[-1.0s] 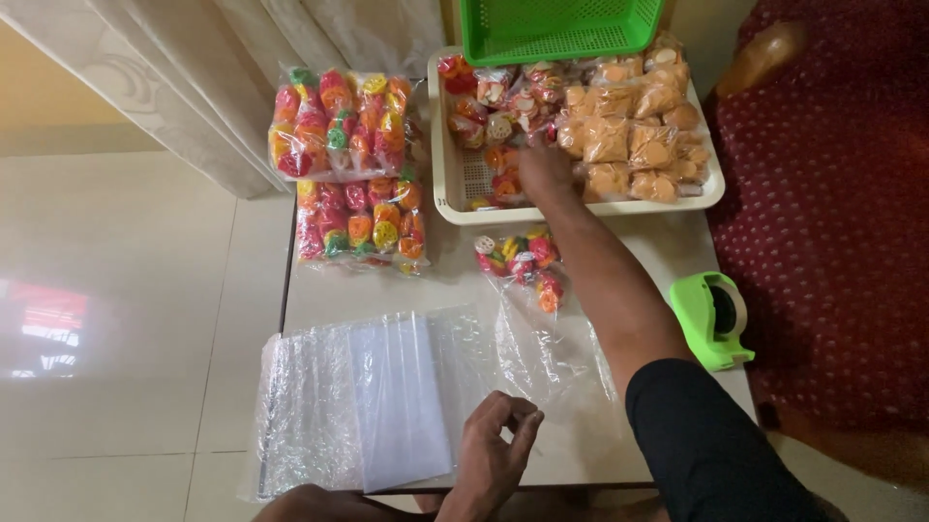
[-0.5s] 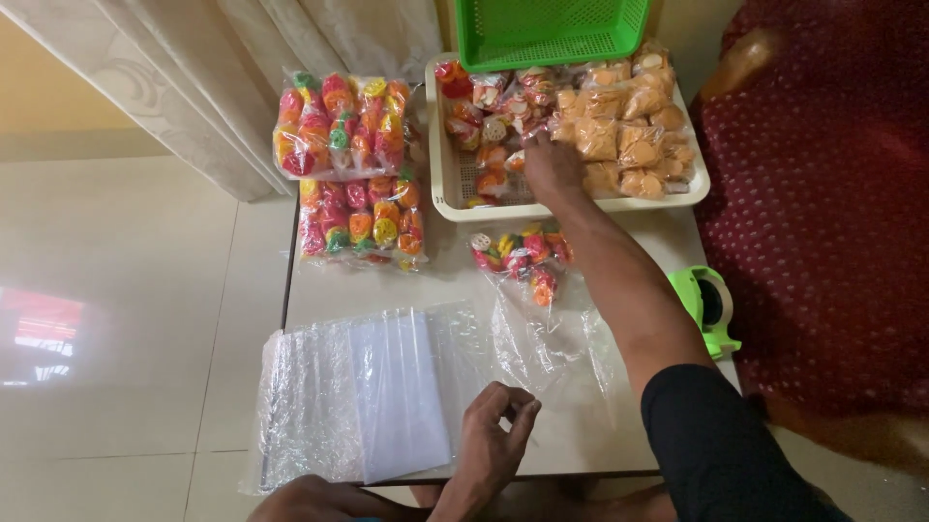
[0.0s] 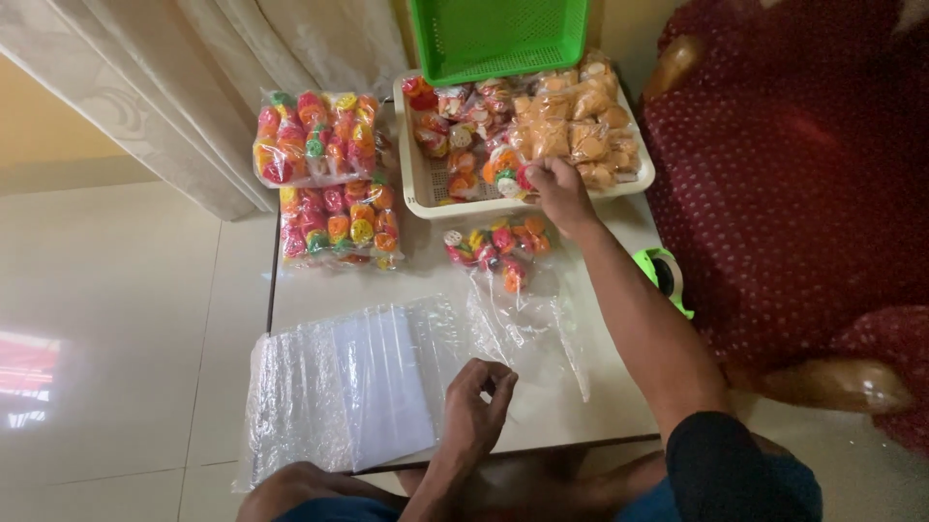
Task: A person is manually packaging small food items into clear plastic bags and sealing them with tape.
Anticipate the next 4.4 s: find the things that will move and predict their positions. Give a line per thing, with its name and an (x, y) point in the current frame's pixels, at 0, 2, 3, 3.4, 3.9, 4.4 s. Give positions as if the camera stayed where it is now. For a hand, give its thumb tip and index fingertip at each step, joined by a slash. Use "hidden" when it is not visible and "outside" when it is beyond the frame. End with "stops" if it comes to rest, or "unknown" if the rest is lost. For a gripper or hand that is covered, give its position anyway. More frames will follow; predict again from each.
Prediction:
candy packet with white slice: (508, 174) (544, 287) (520, 290) (511, 286) stops
red and orange candy packet: (512, 274) (512, 274) (486, 293) (475, 284) stops
left hand: (510, 376)/(509, 383) (540, 384)/(534, 385) (539, 388)/(535, 390) (538, 388)/(532, 391) stops
right hand: (529, 170)/(529, 174) (552, 303)/(544, 283) (488, 312)/(512, 275) (484, 305)/(503, 285) (484, 297)/(501, 288) (502, 309)/(521, 280)

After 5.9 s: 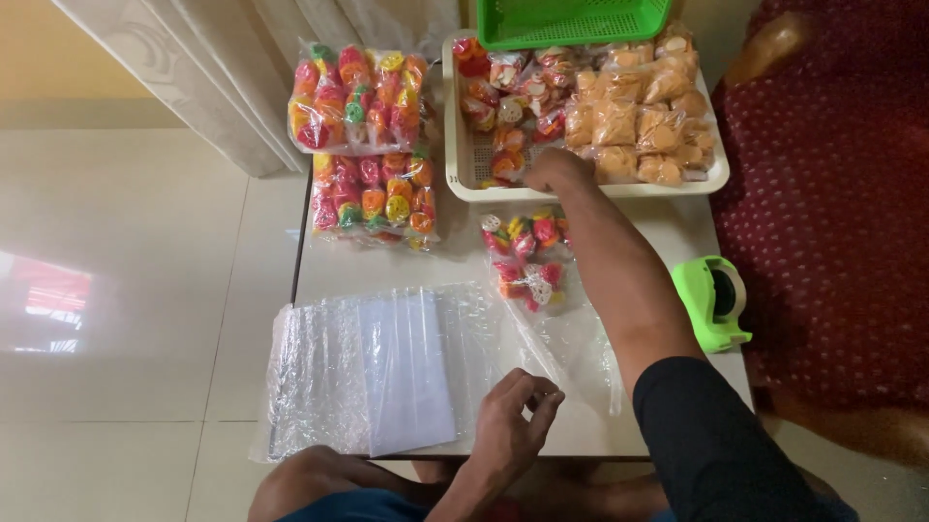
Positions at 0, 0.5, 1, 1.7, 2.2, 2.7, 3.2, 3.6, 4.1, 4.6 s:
clear plastic bag of candy packets: (546, 302) (547, 303) (549, 305) (559, 311) (562, 321) (561, 323) (561, 319) stops
red, yellow and green candy packet: hidden hidden (538, 168) (617, 298) (586, 482) (597, 362) (593, 317) (563, 284) (560, 284) (553, 281)
left hand: (558, 396)/(554, 398) (555, 396)/(550, 400) (552, 393)/(547, 397) (557, 380)/(551, 380) (558, 390)/(555, 387) (550, 393)/(550, 389) (568, 399)/(568, 396) stops
right hand: (536, 181)/(547, 175) (521, 185)/(542, 175) (530, 173)/(530, 157) (628, 270)/(621, 260) (581, 446)/(563, 380) (612, 348)/(627, 330) (583, 322)/(593, 295) (532, 305)/(547, 268) (543, 279)/(549, 266) (532, 295)/(579, 256)

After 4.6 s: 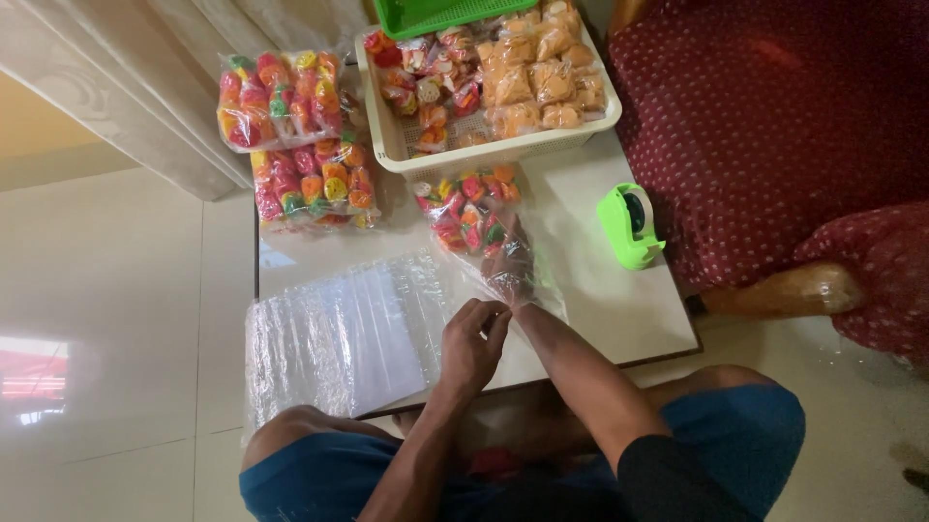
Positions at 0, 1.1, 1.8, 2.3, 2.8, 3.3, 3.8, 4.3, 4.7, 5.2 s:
clear plastic bag of candy packets: (486, 242) (481, 241) (478, 242) (470, 244) (470, 241) (459, 239) (453, 236) (454, 237) (458, 237) (453, 243)
orange, yellow and white candy packet: (433, 139) (433, 139) (433, 139) (433, 139) (433, 139) (433, 139) (415, 143) (408, 135) (406, 130) (411, 107)
left hand: (508, 314)/(507, 311) (503, 315)/(502, 313) (501, 307)/(499, 306) (495, 313)/(493, 315) (498, 315)/(497, 317) (493, 315)/(490, 315) (491, 314)/(489, 313) (487, 314)/(487, 314) stops
right hand: (481, 252)/(513, 206) (492, 231)/(499, 217) (478, 279)/(505, 234) (523, 309)/(510, 307) (452, 137)/(449, 140) (402, 156)/(421, 122) (416, 158)/(425, 157) (417, 147)/(417, 137) (412, 141)/(416, 112) (404, 116)/(423, 109)

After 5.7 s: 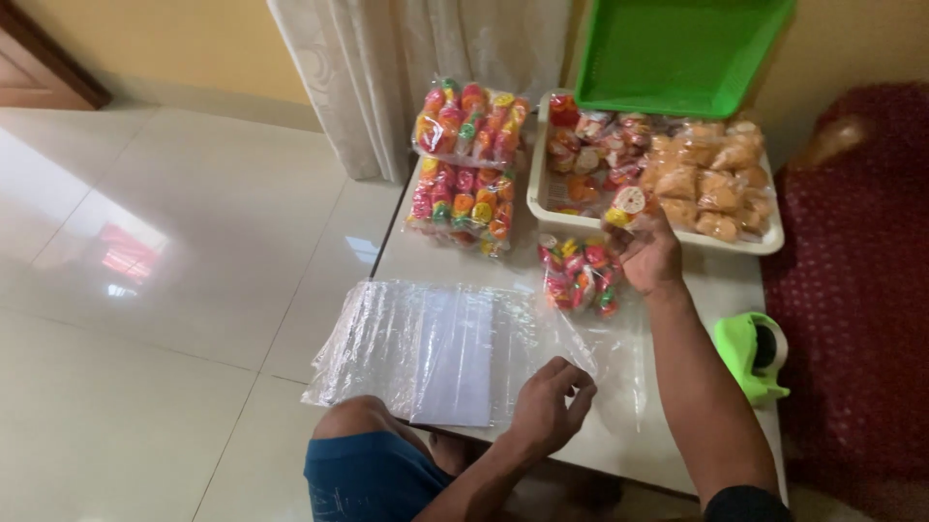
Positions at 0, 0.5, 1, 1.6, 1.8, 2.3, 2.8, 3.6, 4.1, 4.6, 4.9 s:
clear plastic bag of candy packets: (591, 316) (599, 323) stops
orange, yellow and white candy packet: (627, 209) (676, 349) (617, 397) (637, 336) (635, 327) (639, 310) (625, 300) stops
left hand: (589, 386)/(587, 391) (590, 378)/(587, 379) (601, 385)/(597, 384) (609, 392)/(604, 392) (612, 393)/(605, 392) (611, 394)/(606, 395) (613, 398)/(608, 398) (608, 393)/(602, 394) (608, 391)/(603, 390) (610, 404)/(605, 389) (582, 400)/(582, 369)
right hand: (637, 219)/(623, 203) (680, 358)/(667, 325) (615, 388)/(613, 362) (617, 338)/(648, 327) (623, 330)/(646, 318) (633, 320)/(636, 312) (617, 309)/(625, 305) (601, 322)/(641, 315) (593, 411)/(601, 375) (643, 395)/(645, 384) (656, 401)/(654, 397)

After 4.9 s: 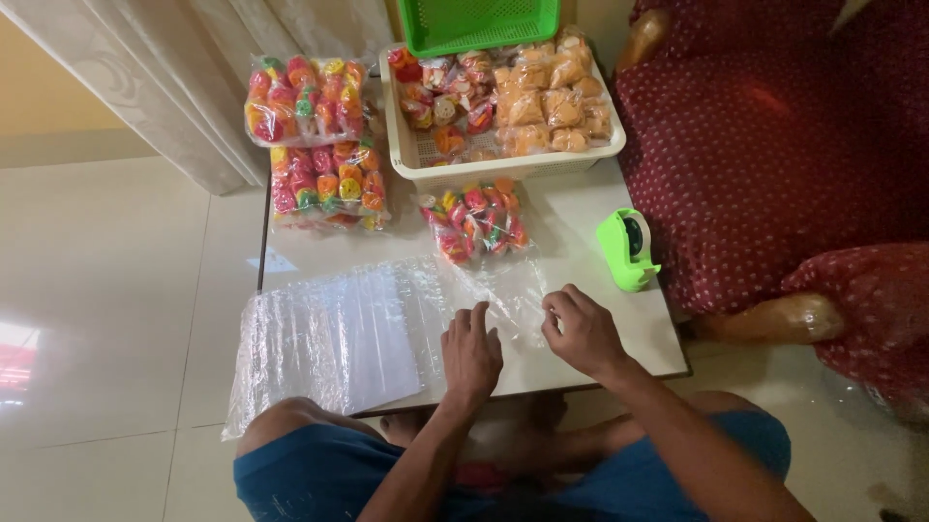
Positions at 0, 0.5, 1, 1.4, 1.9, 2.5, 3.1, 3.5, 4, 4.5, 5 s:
red and yellow candy packet: hidden hidden (439, 159) (435, 157) (435, 143) (535, 231) (525, 333) (519, 286) (467, 281) (458, 281) (456, 276)
left hand: (494, 333)/(486, 306) (487, 326)/(491, 319) (496, 329)/(495, 326) (493, 328)/(492, 327) (491, 327)/(489, 326) (492, 318)/(488, 319) (491, 313)/(488, 313) (495, 318)/(491, 319) stops
right hand: (552, 310)/(547, 307) (535, 217)/(534, 216) (466, 136)/(464, 137) (428, 166)/(434, 163) (428, 142)/(442, 134) (539, 226)/(525, 214) (529, 329)/(526, 289) (514, 287)/(540, 280) (451, 290)/(462, 265) (442, 287)/(439, 263) (444, 289)/(446, 259)

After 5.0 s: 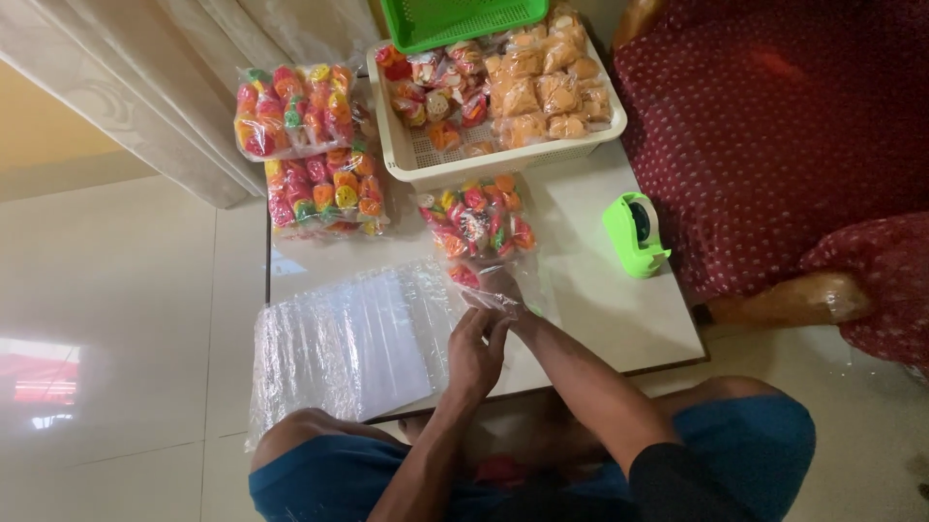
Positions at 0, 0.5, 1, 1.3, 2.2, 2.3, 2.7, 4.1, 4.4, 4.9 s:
red and yellow candy packet: (464, 274) (462, 266) (456, 259) (453, 253) (464, 262) (466, 254) (459, 249) (470, 262) (467, 269) (522, 273)
right hand: (453, 288)/(452, 258) (459, 299)/(453, 253) (447, 235)/(449, 226) (451, 264)/(450, 238) (472, 261)/(476, 251) (473, 262)/(475, 247) (452, 266)/(467, 248) (468, 279)/(482, 261) (473, 272)/(487, 271) (525, 288)/(527, 278)

